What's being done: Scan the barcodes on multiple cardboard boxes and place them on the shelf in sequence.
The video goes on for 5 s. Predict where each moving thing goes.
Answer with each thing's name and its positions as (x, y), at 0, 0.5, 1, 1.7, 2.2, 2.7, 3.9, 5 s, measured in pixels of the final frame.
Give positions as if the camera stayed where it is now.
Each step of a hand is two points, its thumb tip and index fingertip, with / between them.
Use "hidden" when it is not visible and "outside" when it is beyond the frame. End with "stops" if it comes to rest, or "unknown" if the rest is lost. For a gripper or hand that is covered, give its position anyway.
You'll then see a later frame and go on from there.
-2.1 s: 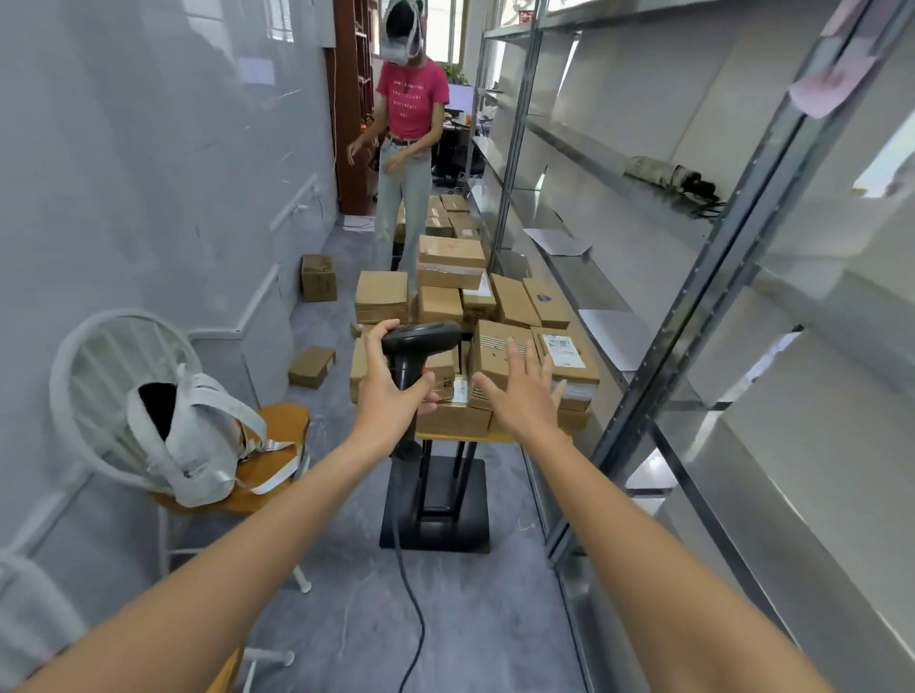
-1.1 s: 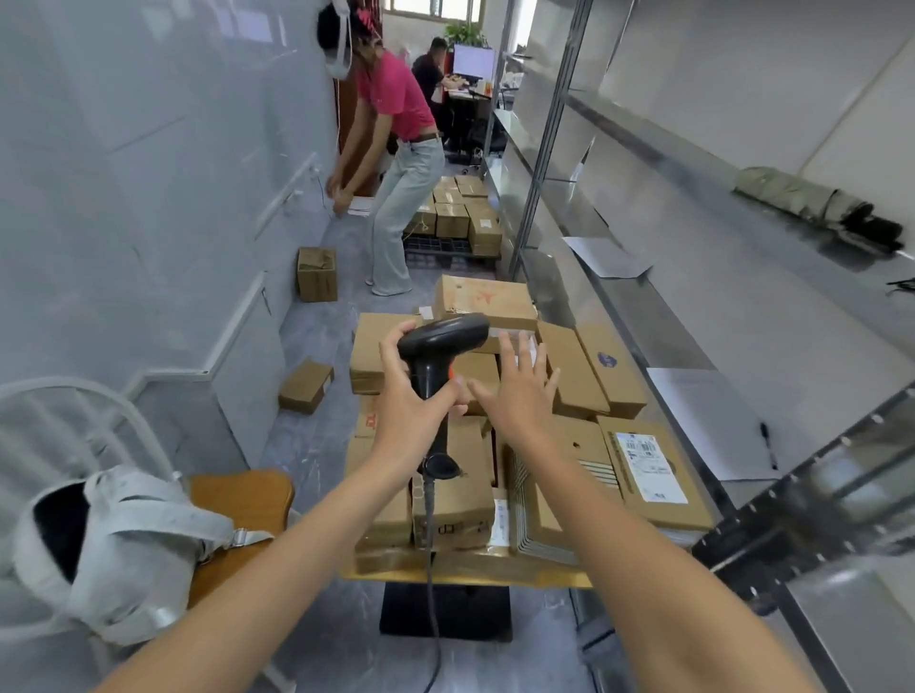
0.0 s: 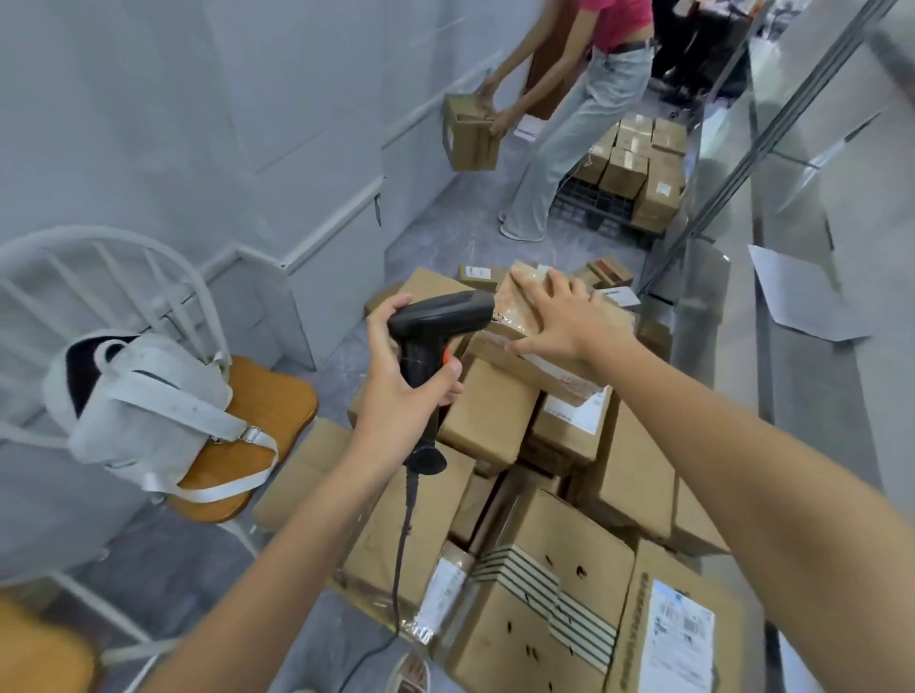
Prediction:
black barcode scanner: (425, 357) (371, 414) (231, 594) outside outside (147, 675) (30, 673) outside
brown box with white label and orange print: (550, 337) (539, 398) (428, 640) outside outside outside (372, 635) (425, 649)
left hand: (449, 362)/(415, 299) (407, 424)/(357, 356) (288, 617)/(230, 508) outside/(204, 670) outside/(177, 615) (200, 680)/(124, 600) (95, 691)/(2, 593) outside
right hand: (504, 347)/(515, 266) (507, 375)/(591, 300) (376, 637)/(543, 572) outside outside outside outside outside/(443, 666)

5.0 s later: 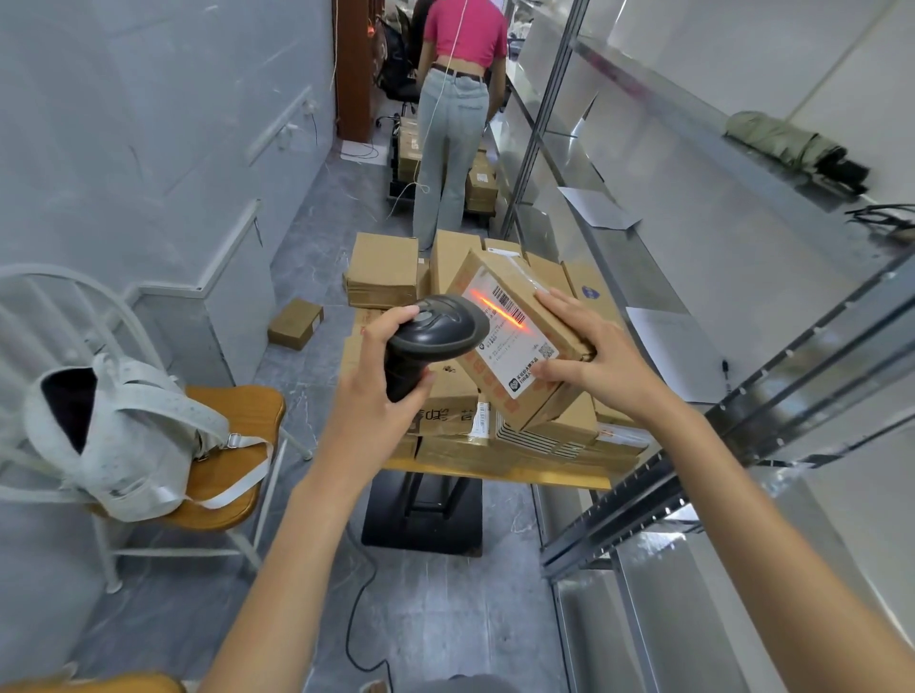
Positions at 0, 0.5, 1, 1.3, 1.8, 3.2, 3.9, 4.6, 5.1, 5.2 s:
black barcode scanner: (422, 347) (432, 345) (435, 341) (427, 338) (418, 337) (424, 336) (402, 335) (407, 320) (438, 249) (434, 232)
brown box with white label and orange print: (515, 339) (516, 340) (518, 336) (513, 333) (507, 332) (515, 328) (494, 325) (519, 289) (529, 286) (533, 278)
left hand: (432, 380)/(416, 308) (438, 387)/(424, 307) (438, 383)/(422, 303) (428, 378)/(414, 302) (419, 378)/(404, 303) (424, 373)/(410, 299) (434, 360)/(390, 278) (437, 330)/(391, 256) (432, 284)/(437, 200) (429, 272)/(425, 181)
right hand: (531, 365)/(539, 289) (529, 361)/(538, 288) (531, 360)/(535, 285) (525, 355)/(534, 281) (520, 356)/(528, 281) (527, 353)/(541, 278) (507, 362)/(540, 290) (502, 342)/(566, 282) (544, 312)/(561, 233) (550, 302)/(568, 222)

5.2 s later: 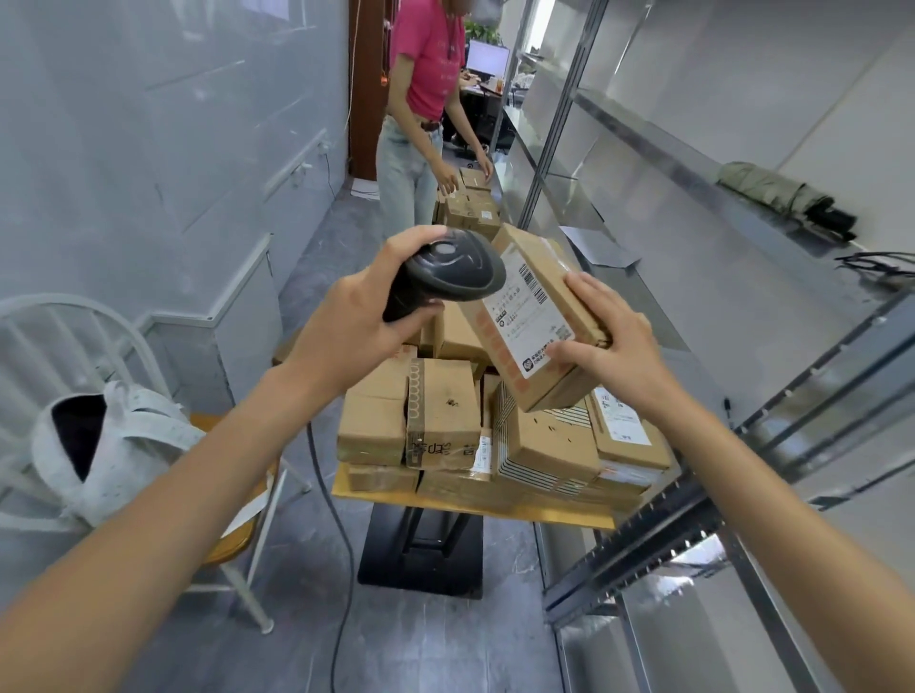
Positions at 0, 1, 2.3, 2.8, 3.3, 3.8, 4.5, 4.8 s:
black barcode scanner: (442, 276) (445, 270) (388, 265) (387, 263) (375, 272) (444, 272) (778, 393) outside
brown box with white label and orange print: (535, 319) (535, 301) (541, 296) (540, 297) (534, 299) (576, 308) outside outside
left hand: (437, 312)/(434, 231) (446, 310)/(438, 224) (397, 311)/(370, 215) (395, 310)/(365, 213) (385, 320)/(355, 219) (460, 315)/(438, 217) (820, 410)/(798, 333) outside
right hand: (551, 342)/(568, 266) (548, 314)/(560, 241) (553, 308)/(564, 236) (555, 312)/(564, 236) (546, 313)/(559, 237) (587, 327)/(612, 258) outside outside

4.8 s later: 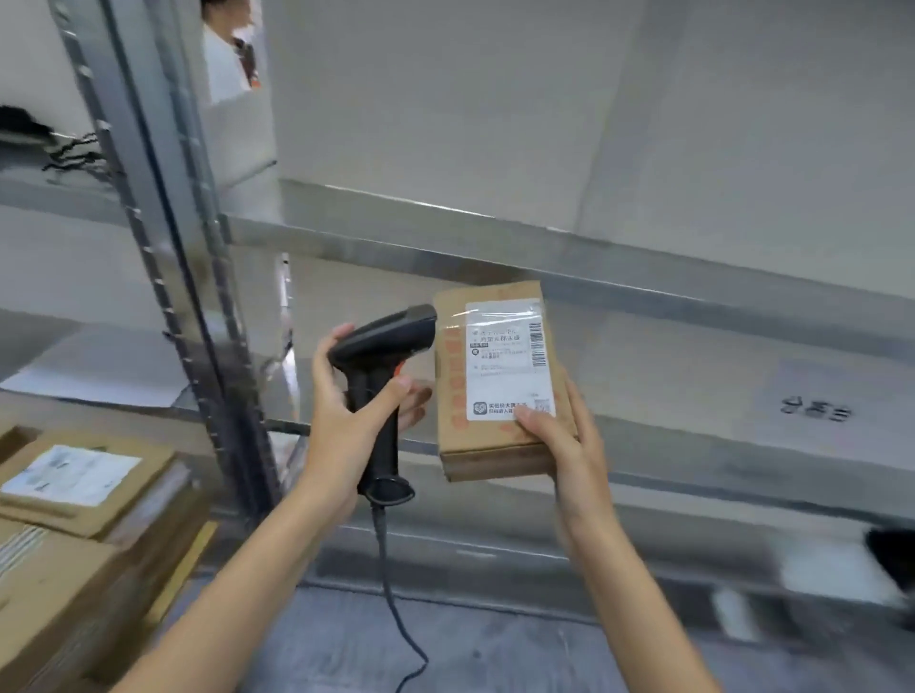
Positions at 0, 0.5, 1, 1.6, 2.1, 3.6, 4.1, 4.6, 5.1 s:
black barcode scanner: (375, 386) (726, 478) outside outside outside outside outside (854, 380) outside
brown box with white label and orange print: (500, 379) (904, 547) outside outside outside outside outside hidden hidden
left hand: (407, 381)/(361, 328) (763, 488)/(734, 413) outside outside outside outside outside (845, 365)/(871, 327) (686, 639)/(736, 680)
right hand: (517, 413)/(541, 364) outside outside outside outside outside outside (819, 357)/(801, 305) (594, 521)/(547, 447)

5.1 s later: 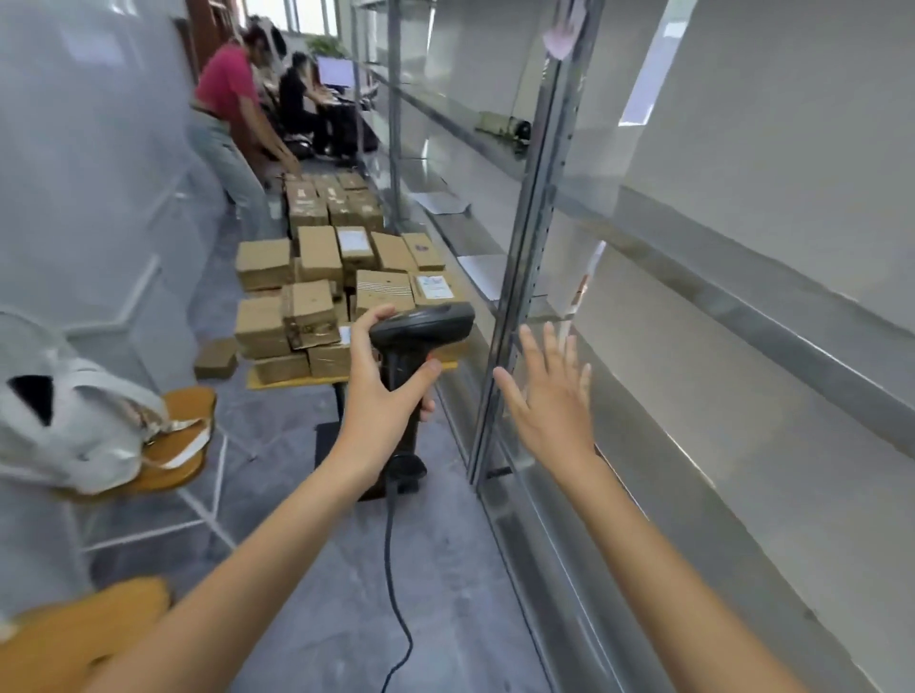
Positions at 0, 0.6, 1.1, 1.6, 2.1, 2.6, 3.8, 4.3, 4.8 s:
black barcode scanner: (406, 372) (381, 253) (320, 269) (294, 269) (326, 275) (326, 278) (336, 253) (346, 248) (355, 234)
brown box with striped tape: (383, 293) (383, 293) (383, 293) (383, 293) (383, 293) (373, 299) (367, 249) (378, 242) (387, 233)
left hand: (432, 359)/(398, 305) (397, 246)/(368, 205) (334, 262)/(306, 236) (307, 268)/(282, 244) (337, 274)/(315, 253) (336, 277)/(313, 256) (347, 247)/(323, 235) (356, 246)/(334, 228) (370, 226)/(342, 218)
right hand: (500, 366)/(525, 323) (434, 258)/(447, 228) (386, 280)/(400, 261) (358, 296)/(380, 282) (352, 293)/(385, 284) (353, 296)/(379, 284) (368, 269)/(392, 228) (358, 265)/(395, 227) (377, 248)/(386, 224)

